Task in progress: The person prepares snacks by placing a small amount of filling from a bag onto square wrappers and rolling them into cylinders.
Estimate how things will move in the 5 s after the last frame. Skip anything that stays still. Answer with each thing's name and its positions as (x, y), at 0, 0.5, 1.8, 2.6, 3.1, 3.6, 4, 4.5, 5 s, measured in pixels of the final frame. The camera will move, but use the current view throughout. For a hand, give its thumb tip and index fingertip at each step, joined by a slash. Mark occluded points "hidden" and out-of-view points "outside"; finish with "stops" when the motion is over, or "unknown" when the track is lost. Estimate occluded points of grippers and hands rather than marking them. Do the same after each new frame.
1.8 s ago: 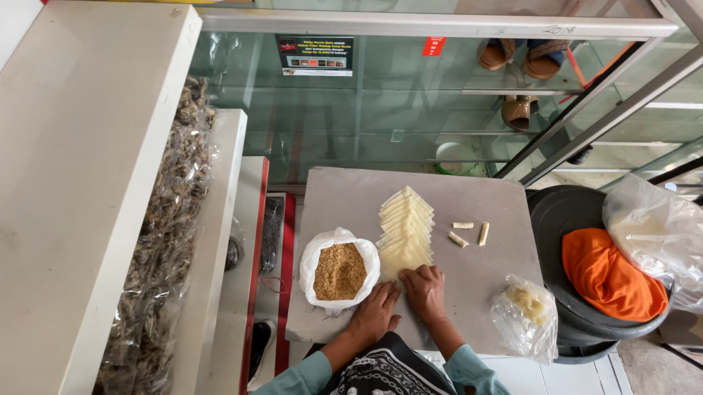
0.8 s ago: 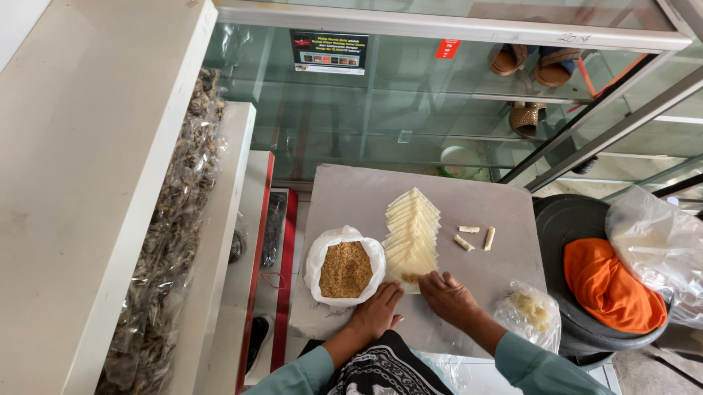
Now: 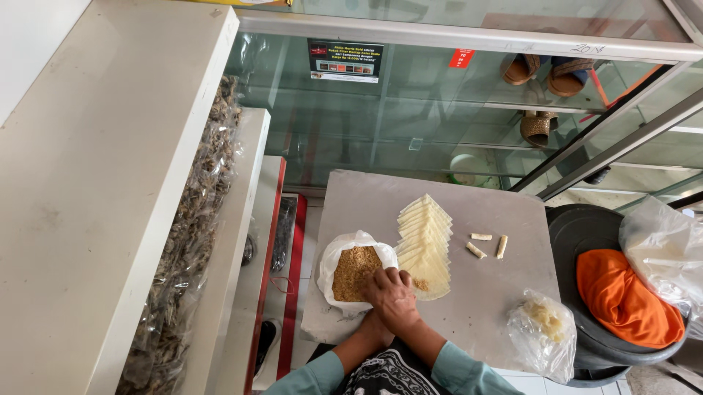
left hand: (407, 322)/(410, 307) (413, 329)/(409, 300) (411, 329)/(412, 296) (413, 329)/(413, 296) (404, 310)/(404, 284) (404, 299)/(412, 275) (411, 293)/(416, 271) (417, 291)/(419, 274) (421, 292)/(423, 276)
right hand: (373, 293)/(367, 279) (383, 272)/(385, 272) (425, 280)/(430, 279) (440, 294)/(436, 281) (444, 296)/(450, 289) (445, 292)/(449, 290) (444, 293)/(446, 290) (440, 289)/(439, 283) (435, 289)/(437, 282)

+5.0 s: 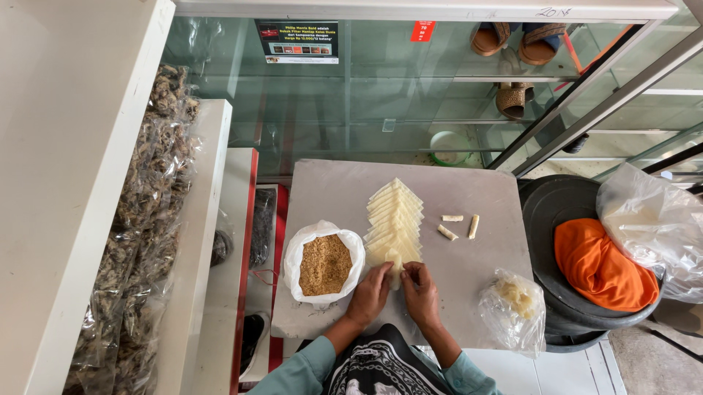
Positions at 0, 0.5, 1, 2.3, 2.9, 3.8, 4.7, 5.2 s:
left hand: (389, 278)/(390, 262) (387, 279)/(384, 262) (391, 279)/(390, 264) (389, 284)/(387, 265) (384, 288)/(387, 276) (387, 281)/(387, 275) (385, 267)/(384, 262) (388, 273)/(388, 269)

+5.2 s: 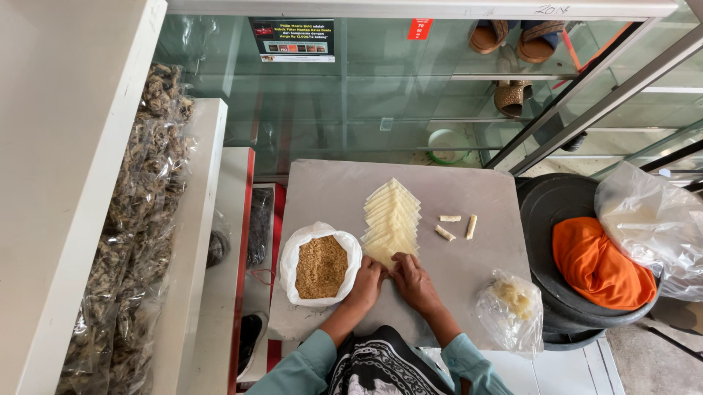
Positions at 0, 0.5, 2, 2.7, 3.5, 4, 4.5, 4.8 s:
pale square pastry wrapper: (388, 264) (387, 264) (388, 260) (386, 256) (397, 248) (404, 243) (429, 232) (446, 228)
left hand: (385, 274)/(384, 270) (383, 274)/(384, 269) (385, 265)/(382, 262) (381, 263)/(380, 255) (377, 275)/(373, 268) stops
right hand: (393, 272)/(396, 257) (392, 274)/(394, 261) (392, 269)/(393, 257) (396, 281)/(386, 261) (390, 271)/(375, 249) (397, 254)/(409, 221) (419, 234)/(434, 219) (457, 230)/(473, 214)

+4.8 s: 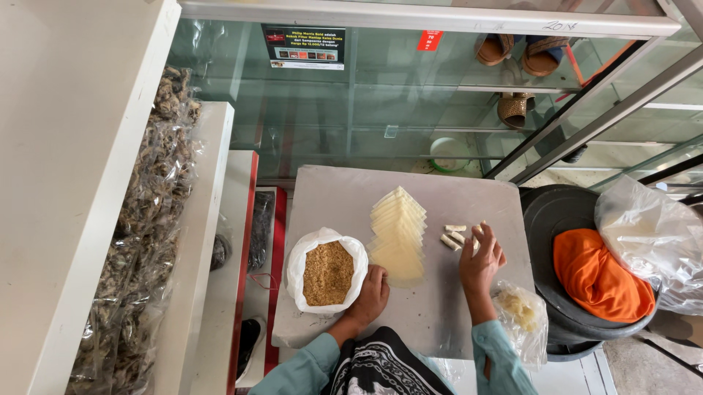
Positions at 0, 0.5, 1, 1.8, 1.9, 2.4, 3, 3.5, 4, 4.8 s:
left hand: (386, 283)/(384, 277) (387, 302)/(387, 286) (385, 305)/(387, 292) (392, 294)/(392, 283) (392, 294)/(392, 283) (389, 294)/(390, 285) (390, 299)/(389, 285) (391, 298)/(391, 279) (390, 292)/(390, 280) (390, 292)/(390, 282)
right hand: (468, 239)/(484, 224) (352, 285)/(352, 267) (347, 277)/(345, 265) (399, 269)/(399, 262) (403, 277)/(397, 262) (428, 286)/(409, 265) (339, 285)/(342, 259) (341, 270)/(345, 266) (405, 261)/(407, 258) (425, 283)/(412, 260)

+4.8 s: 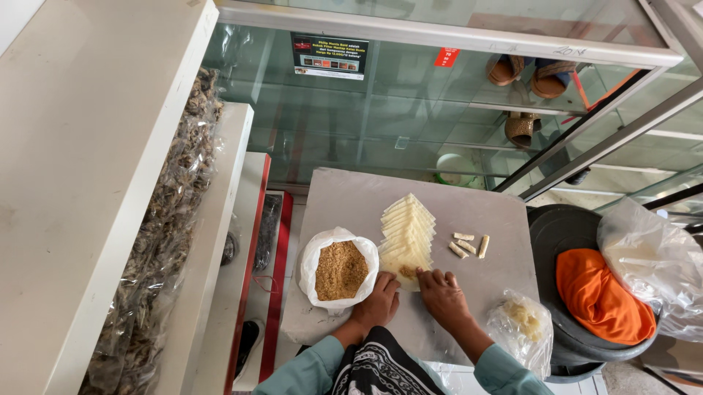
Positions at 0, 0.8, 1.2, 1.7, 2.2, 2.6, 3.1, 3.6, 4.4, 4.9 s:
pale square pastry wrapper: (404, 268) (404, 268) (404, 268) (404, 268) (422, 272) stops
left hand: (398, 296)/(398, 286) (397, 296)/(399, 284) (398, 295)/(399, 284) (390, 286)/(392, 259) (393, 284)/(401, 263) (399, 282)/(402, 261) (405, 279)/(405, 264) (401, 280)/(405, 265) (402, 283)/(407, 265) (401, 282)/(406, 275)
right hand: (432, 289)/(421, 266) (424, 263)/(422, 253) (426, 280)/(423, 273) (429, 283)/(434, 282) (427, 282)/(432, 279) (424, 285)/(432, 279) (420, 278)/(420, 276) (414, 283)/(416, 277) stops

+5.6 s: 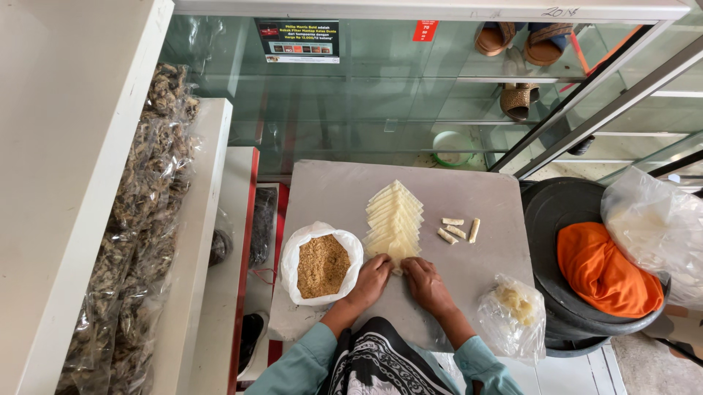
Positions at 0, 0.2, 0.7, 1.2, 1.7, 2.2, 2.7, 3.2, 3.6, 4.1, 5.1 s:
pale square pastry wrapper: (397, 263) (395, 261) (392, 260) (392, 257) (392, 258) (392, 255) (390, 255) (391, 252) (392, 248) (394, 242) (397, 235)
left hand: (389, 274)/(392, 265) (388, 271)/(391, 265) (386, 262)/(390, 256) (386, 259)/(385, 257) (387, 263)/(389, 259) (389, 262)/(387, 257) (387, 256)/(384, 255) (387, 255)/(385, 252) (388, 249)/(386, 247) (384, 246)/(386, 240) (384, 272)/(388, 259)
right hand: (406, 272)/(403, 262) (398, 282)/(399, 266) (400, 262)/(400, 260) (396, 275)/(394, 265) (396, 263)/(401, 256) (397, 263)/(397, 257) (396, 263)/(396, 257) (399, 258)/(396, 248) (397, 252)/(396, 248) (406, 267)/(398, 244) (398, 239)/(400, 231)

